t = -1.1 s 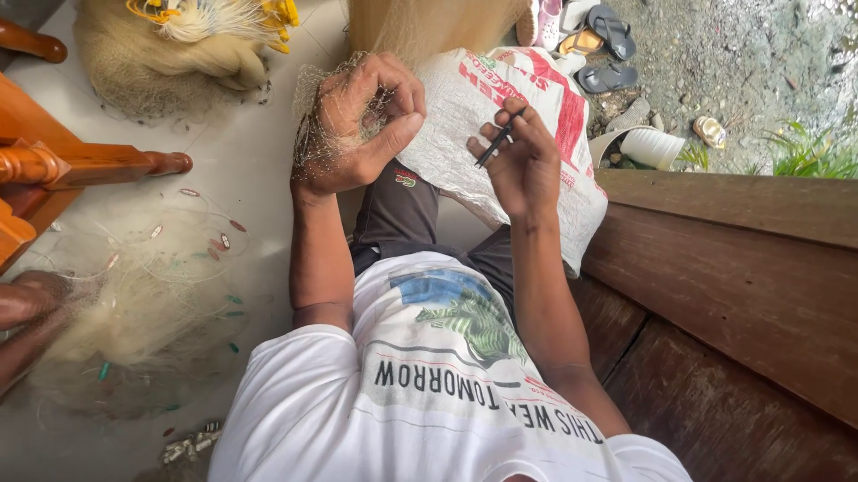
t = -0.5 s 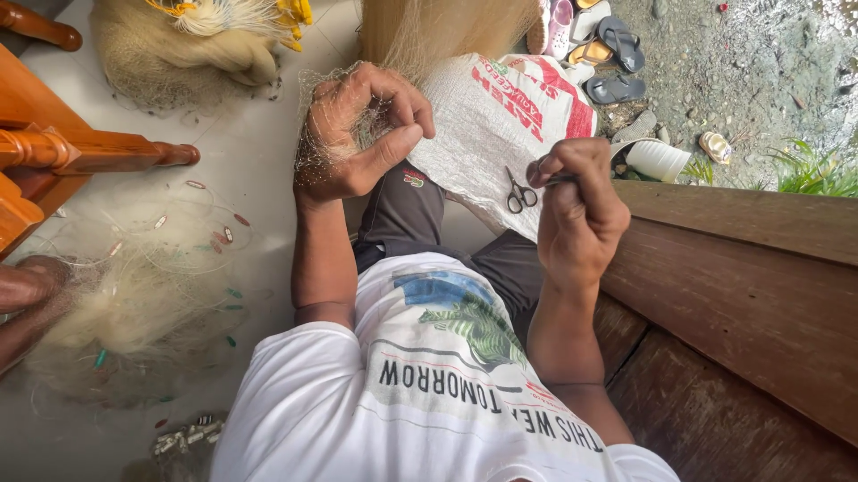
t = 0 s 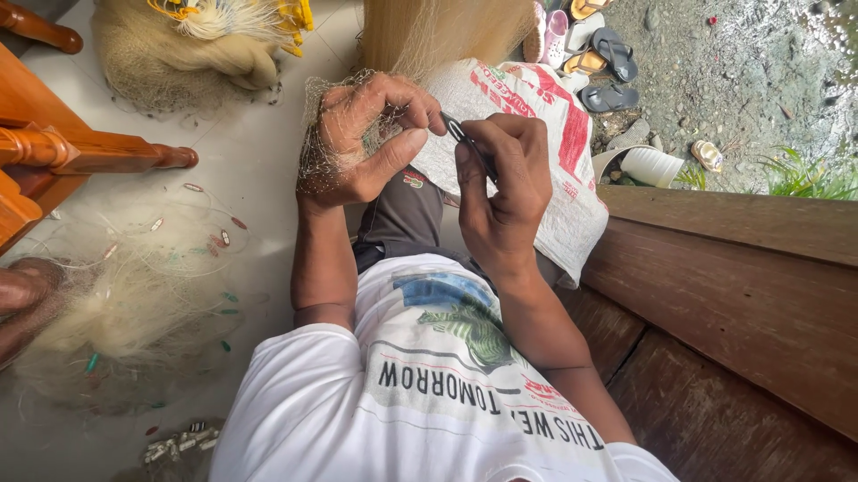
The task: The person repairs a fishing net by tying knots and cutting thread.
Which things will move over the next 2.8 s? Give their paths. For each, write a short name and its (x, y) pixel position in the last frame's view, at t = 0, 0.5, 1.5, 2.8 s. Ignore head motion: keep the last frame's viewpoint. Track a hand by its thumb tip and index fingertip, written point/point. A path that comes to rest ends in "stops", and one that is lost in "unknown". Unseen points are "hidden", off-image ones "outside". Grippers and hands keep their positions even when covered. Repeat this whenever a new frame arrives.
black netting needle: (472, 147) (455, 133) (590, 79) (493, 127)
fine mesh fishing net: (338, 133) (333, 127) (302, 129) (308, 141)
left hand: (421, 127)/(416, 124) (414, 130)/(417, 128) (385, 130)/(385, 124) (397, 141)/(385, 132)
right hand: (468, 143)/(466, 131) (471, 142)/(492, 114) (608, 78)/(625, 68) (498, 149)/(489, 119)

